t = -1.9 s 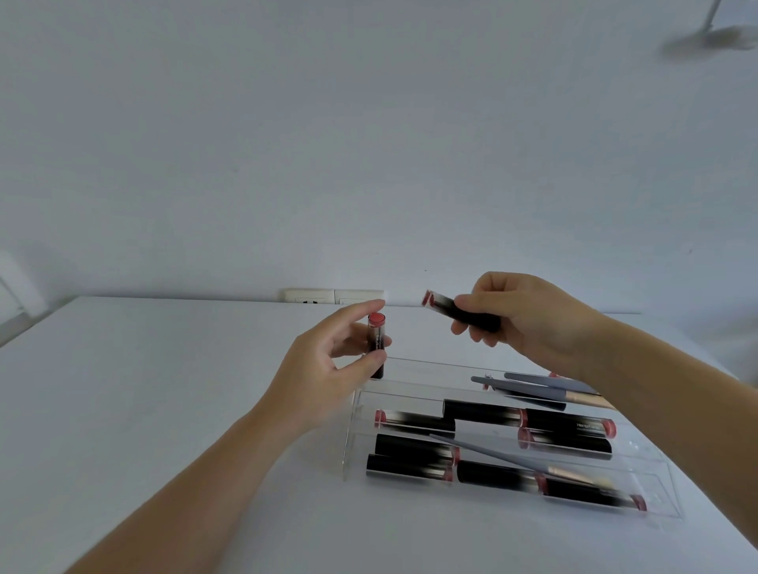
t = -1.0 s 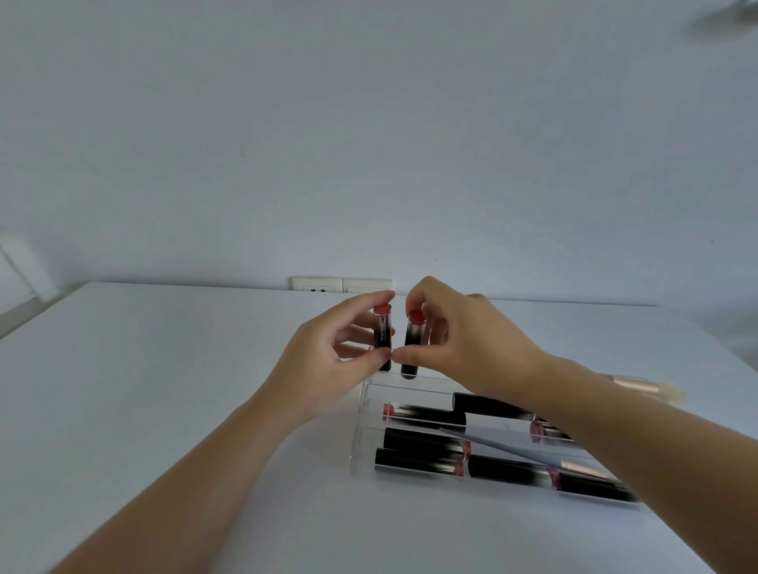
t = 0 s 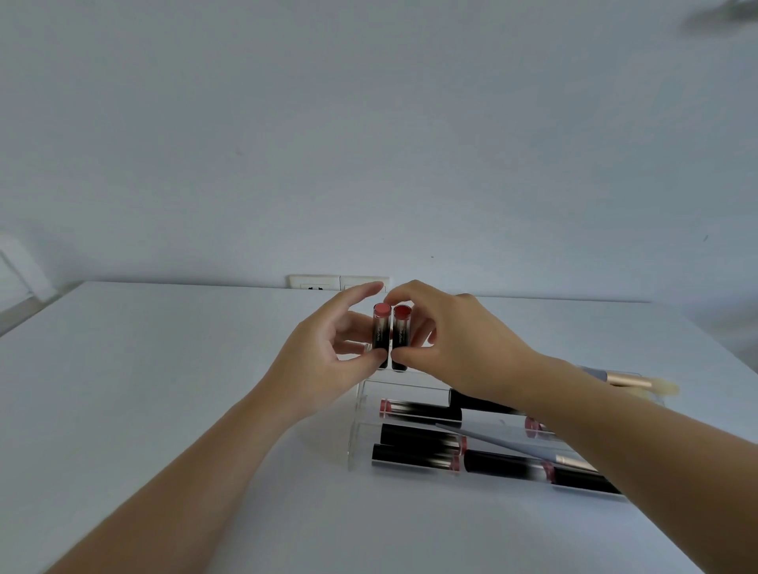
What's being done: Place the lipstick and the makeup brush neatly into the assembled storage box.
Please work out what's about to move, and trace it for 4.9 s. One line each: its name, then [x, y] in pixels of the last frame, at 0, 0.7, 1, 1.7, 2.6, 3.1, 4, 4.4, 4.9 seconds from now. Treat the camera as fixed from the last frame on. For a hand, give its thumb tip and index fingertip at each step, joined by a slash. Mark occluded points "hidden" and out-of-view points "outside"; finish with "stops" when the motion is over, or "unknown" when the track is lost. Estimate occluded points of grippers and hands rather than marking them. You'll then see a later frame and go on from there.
black lipstick with red end: hidden hidden hidden hidden hidden hidden [595, 363] [590, 361] [479, 309]
gray-handled makeup brush: [564, 384] [564, 384] [564, 384] [567, 385] [567, 385] [550, 382] [557, 372] stops
gray-handled makeup brush: [608, 376] [608, 376] [608, 376] [608, 376] [626, 382] [597, 377] [611, 388] stops
left hand: [380, 351]/[382, 284] [399, 349]/[390, 288] [409, 359]/[402, 301] [410, 360]/[407, 307] [409, 359]/[406, 306] stops
right hand: [395, 348]/[382, 309] [475, 353]/[454, 344] [482, 378]/[458, 382] [503, 359]/[475, 379] [568, 372]/[549, 376] [553, 380]/[541, 376] [577, 387]/[554, 360] [566, 377]/[558, 363] [468, 290]/[476, 274]

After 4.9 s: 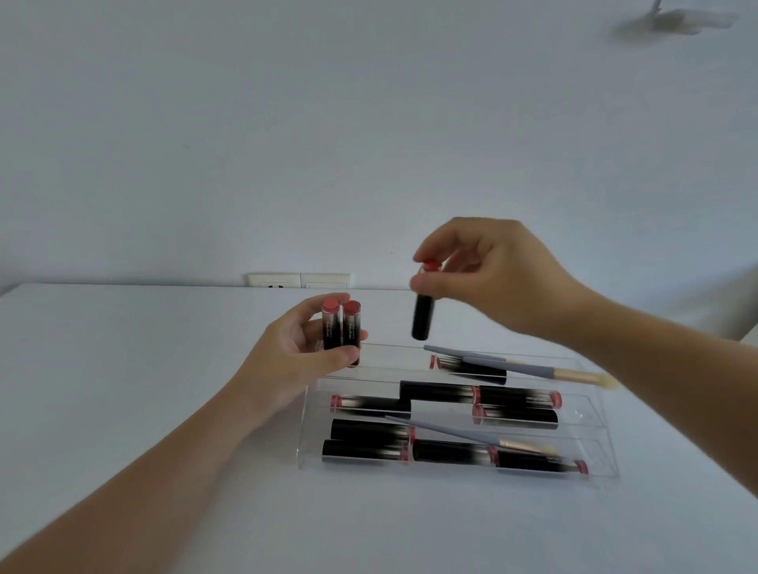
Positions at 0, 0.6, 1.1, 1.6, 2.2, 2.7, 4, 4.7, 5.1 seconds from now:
black lipstick with red end: [425, 301] [375, 336] stops
black lipstick with red end: [469, 370] [469, 370] [469, 370] [469, 370] [469, 370] [450, 358] [403, 339] [412, 345] [403, 337]
right hand: [413, 283]/[420, 267] [360, 341]/[363, 309] [365, 344]/[362, 308] [363, 354]/[358, 297] [439, 368]/[410, 365] [427, 354]/[406, 356] [403, 349]/[394, 312] [402, 364]/[401, 329] [382, 353]/[404, 328]

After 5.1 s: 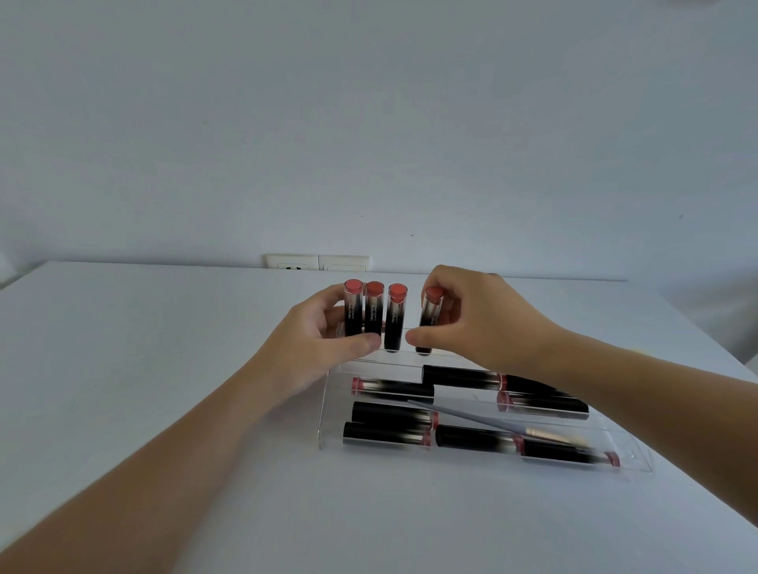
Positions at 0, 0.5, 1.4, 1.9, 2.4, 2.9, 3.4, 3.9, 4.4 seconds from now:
black lipstick with red end: [462, 378] [462, 378] [462, 378] [462, 378] [462, 378] [462, 378] [455, 384] [475, 374] [478, 375]
left hand: [381, 339]/[384, 294] [381, 338]/[384, 295] [378, 341]/[380, 298] [379, 340]/[381, 295] [371, 328]/[366, 278] [380, 371]/[367, 374] [381, 378]/[378, 364] [376, 380]/[357, 372] [359, 365]/[411, 374]
right hand: [405, 336]/[429, 310] [422, 340]/[421, 313] [413, 341]/[413, 320] [410, 341]/[410, 320] [437, 329]/[447, 305] [441, 372]/[399, 358] [440, 372]/[409, 370] [455, 370]/[433, 359] [455, 371]/[429, 358]

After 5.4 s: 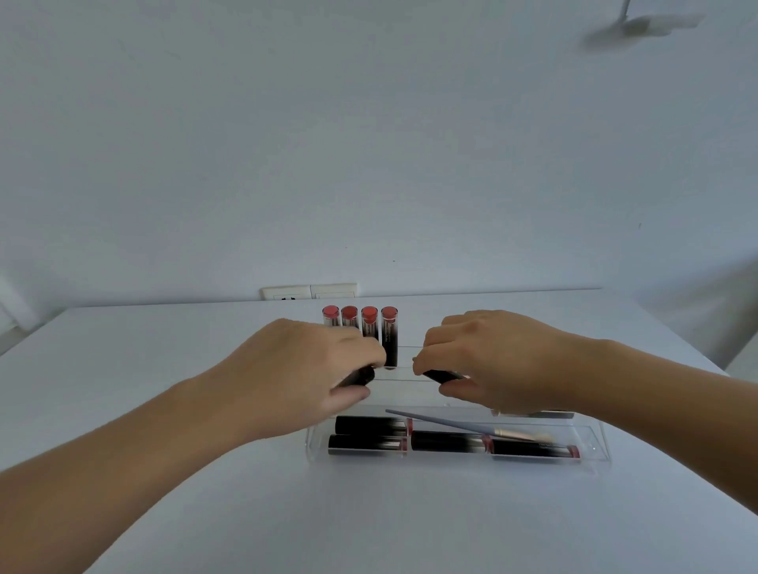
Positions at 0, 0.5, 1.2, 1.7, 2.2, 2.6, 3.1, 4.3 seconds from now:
black lipstick with red end: [356, 376] [296, 386] [303, 364] [312, 367] [327, 370] stops
black lipstick with red end: [443, 376] [456, 367] [436, 363] [405, 354] [372, 376] [362, 372] [364, 372] [344, 371]
left hand: [367, 391]/[373, 374] [286, 397]/[278, 375] [312, 387]/[320, 365] [345, 390]/[327, 325] [329, 373]/[330, 336] [329, 375]/[334, 337] [329, 388]/[326, 343] [327, 383]/[328, 338]
right hand: [433, 381]/[412, 370] [449, 373]/[470, 347] [447, 369]/[412, 308] [406, 352]/[385, 308] [360, 376]/[355, 337] [346, 369]/[349, 337] [361, 393]/[350, 347] [338, 379]/[335, 338]

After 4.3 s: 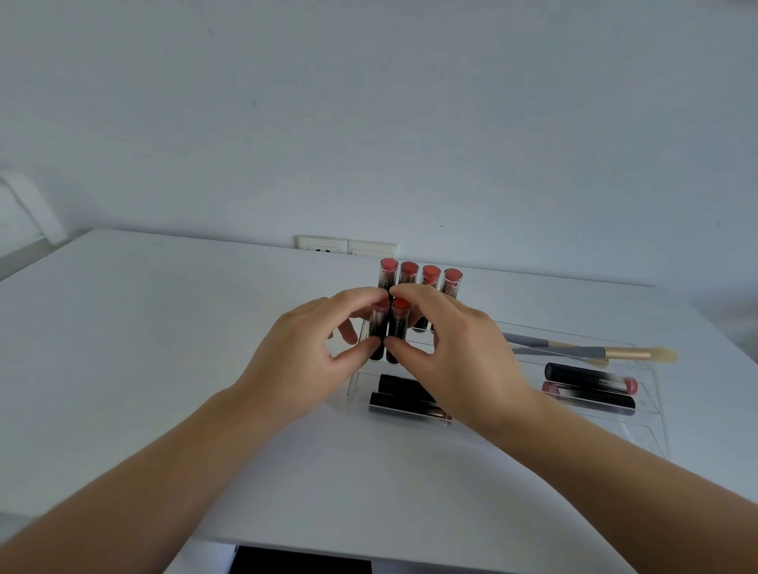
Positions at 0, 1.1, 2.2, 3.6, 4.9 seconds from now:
black lipstick with red end: [590, 379] [590, 379] hidden [607, 335] [451, 338]
left hand: [372, 341]/[383, 294] [380, 346]/[377, 292] [382, 345]/[365, 286] [394, 378]/[387, 304] [387, 371]/[380, 306]
right hand: [387, 339]/[389, 295] [384, 338]/[387, 293] [512, 336]/[506, 331] [587, 328]/[601, 321] [437, 353]/[446, 341]

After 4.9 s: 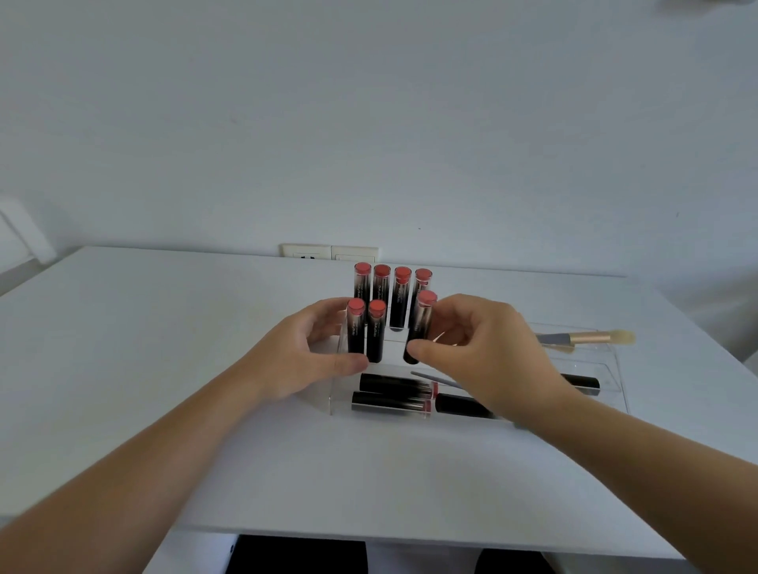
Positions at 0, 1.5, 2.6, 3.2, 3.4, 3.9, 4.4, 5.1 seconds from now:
black lipstick with red end: [419, 328] [398, 336] [397, 333] [404, 329] stops
black lipstick with red end: [577, 383] [577, 383] [577, 383] [577, 383] [577, 383] [556, 381] [563, 380] [560, 340]
black lipstick with red end: [398, 386] [398, 386] [398, 386] [398, 386] [398, 386] hidden hidden [350, 365]
left hand: [367, 365]/[360, 305] [369, 367]/[364, 309] [371, 366]/[367, 308] [357, 368]/[346, 357] [398, 396]/[415, 385] [394, 384]/[440, 394] [375, 383]/[393, 396] [349, 362]/[356, 346]
right hand: [410, 344]/[418, 333] [400, 348]/[402, 337] [396, 347]/[396, 343] [528, 353]/[493, 358] [532, 359]/[491, 366] [533, 358]/[485, 366] [537, 372]/[519, 378] [540, 330]/[535, 320]

